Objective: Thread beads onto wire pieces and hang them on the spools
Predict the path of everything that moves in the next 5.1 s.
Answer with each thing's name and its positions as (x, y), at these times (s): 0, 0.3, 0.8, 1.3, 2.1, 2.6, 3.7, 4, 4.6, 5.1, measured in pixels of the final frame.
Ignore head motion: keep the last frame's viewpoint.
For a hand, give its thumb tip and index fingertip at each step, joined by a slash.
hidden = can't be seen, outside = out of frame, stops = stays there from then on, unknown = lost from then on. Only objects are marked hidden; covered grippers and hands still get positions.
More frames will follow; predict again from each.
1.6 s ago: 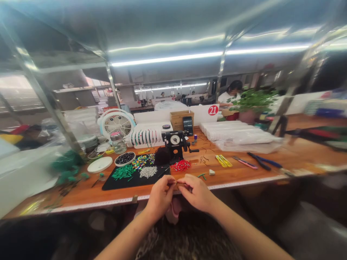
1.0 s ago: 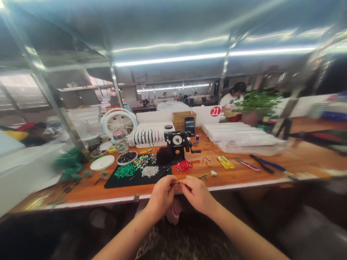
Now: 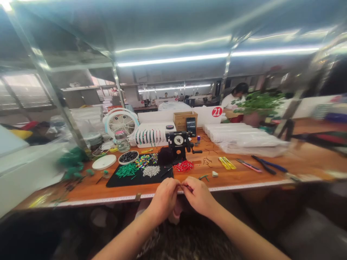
thin beaded wire piece: (181, 186) (181, 187) (183, 192) (181, 189) (177, 199) (179, 182) stops
left hand: (176, 186)/(180, 187) (176, 188)/(182, 191) (183, 193)/(184, 201) (183, 194)/(184, 203) (179, 187)/(177, 190) (181, 186)/(177, 186) (182, 185)/(177, 186) (182, 185)/(177, 186) (176, 184)/(175, 186) (180, 182)/(176, 185)
right hand: (184, 186)/(183, 191) (185, 187)/(184, 193) (187, 193)/(187, 198) (178, 179)/(182, 184) (181, 204)/(178, 209) (182, 178)/(182, 184) (184, 184)/(181, 188) (184, 184)/(182, 188) (185, 184)/(179, 180) (185, 184)/(182, 187)

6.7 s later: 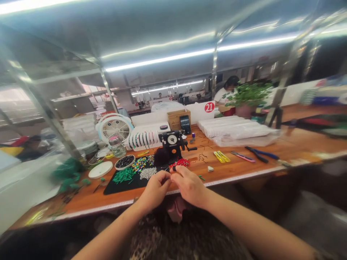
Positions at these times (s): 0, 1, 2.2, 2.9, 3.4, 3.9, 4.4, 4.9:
thin beaded wire piece: (171, 178) (167, 178) (169, 175) (165, 176) (165, 174) (161, 181) (164, 173) (163, 174)
small dark thread spool: (174, 168) (171, 168) hidden hidden hidden (166, 173) (167, 171) (168, 169)
left hand: (173, 179)/(174, 181) (169, 180)/(171, 182) (166, 183)/(172, 181) (164, 180)/(169, 181) (164, 177)/(164, 179) (163, 176)/(162, 179) (161, 178)/(166, 179) (162, 175)/(162, 178)
right hand: (177, 179)/(172, 183) (173, 178)/(168, 183) (169, 170)/(167, 174) (169, 173)/(164, 178) (168, 170)/(168, 172) (165, 184)/(167, 187) (167, 170)/(163, 174) (165, 171)/(167, 174)

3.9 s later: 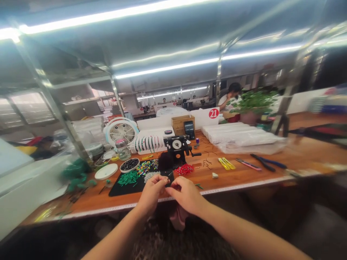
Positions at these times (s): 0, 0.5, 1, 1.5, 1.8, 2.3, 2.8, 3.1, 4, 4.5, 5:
thin beaded wire piece: (166, 185) (169, 177) (168, 177) (170, 176) (175, 172) (177, 173) (178, 178) stops
small dark thread spool: (171, 177) (172, 175) (173, 172) (174, 170) hidden hidden hidden hidden hidden hidden hidden
left hand: (168, 179)/(167, 182) (166, 182)/(171, 183) (168, 178)/(167, 181) (170, 179)/(174, 182) (176, 175)/(177, 177) (178, 175)/(179, 178) (178, 179)/(177, 182) stops
right hand: (170, 188)/(172, 191) (172, 174)/(168, 178) (170, 175)/(172, 177) (177, 180)/(170, 184) (178, 170)/(178, 173) (178, 169)/(179, 173) (178, 176)/(180, 177) (178, 177)/(180, 181) (178, 173)/(179, 176) stops

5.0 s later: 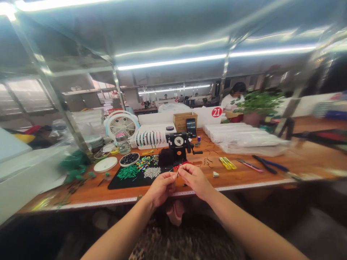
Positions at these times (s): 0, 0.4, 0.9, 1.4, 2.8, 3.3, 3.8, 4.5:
thin beaded wire piece: (178, 173) (178, 173) (178, 172) (179, 172) (179, 175) (180, 176) (182, 180) (182, 181)
left hand: (178, 176)/(175, 180) (178, 176)/(176, 179) (178, 176)/(177, 179) (178, 175)/(175, 179) (179, 176)/(178, 179) (180, 177)/(179, 181) (184, 180)/(183, 183) (189, 185)/(186, 188)
right hand: (179, 170)/(180, 175) (180, 168)/(182, 172) (179, 170)/(178, 172) (182, 169)/(182, 171) (181, 179)/(184, 178) (181, 180)/(184, 179) (183, 181)/(186, 182) (185, 180)/(186, 181)

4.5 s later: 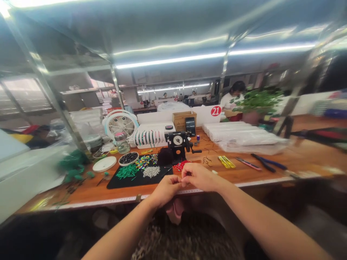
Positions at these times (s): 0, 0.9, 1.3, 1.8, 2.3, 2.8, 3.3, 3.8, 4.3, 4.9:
thin beaded wire piece: (181, 181) (176, 177) (171, 183) (171, 183) (171, 184) (171, 192) (172, 199) (171, 193) (171, 188) (170, 191)
small dark thread spool: hidden hidden (176, 173) (177, 175) (177, 177) (177, 179) (177, 184) hidden hidden hidden
left hand: (188, 184)/(184, 187) (179, 182)/(176, 185) (173, 187)/(170, 189) (174, 188)/(170, 189) (174, 187)/(170, 190) (176, 197)/(173, 203) (177, 204)/(174, 214) (169, 192)/(168, 197) (170, 188)/(172, 190) (169, 193)/(170, 199)
right hand: (184, 179)/(185, 180) (175, 175)/(180, 180) (172, 182)/(176, 187) (172, 181)/(176, 186) (172, 182)/(177, 187) (173, 191)/(178, 198) (175, 199)/(179, 204) (171, 198)/(170, 200) (173, 189)/(172, 200) (177, 195)/(173, 200)

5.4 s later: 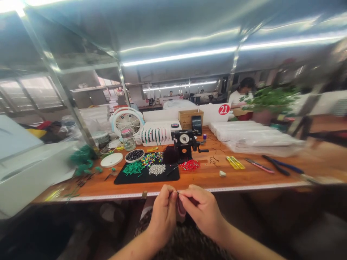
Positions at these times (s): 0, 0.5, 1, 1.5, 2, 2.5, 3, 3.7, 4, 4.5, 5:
left hand: (175, 192)/(177, 202) (178, 190)/(178, 203) (182, 189)/(176, 203) (182, 190)/(176, 204) (184, 189)/(178, 203) (185, 190)/(178, 202) (185, 189)/(179, 203) (184, 190)/(178, 203) (185, 192)/(180, 204) (183, 192)/(180, 205) (182, 192)/(180, 205)
right hand: (182, 195)/(181, 206) (186, 198)/(180, 200) (186, 200)/(180, 199) (186, 200)/(183, 204) (188, 200)/(183, 205) (187, 199)/(185, 209) (186, 198)/(187, 210) (186, 199)/(184, 207) stops

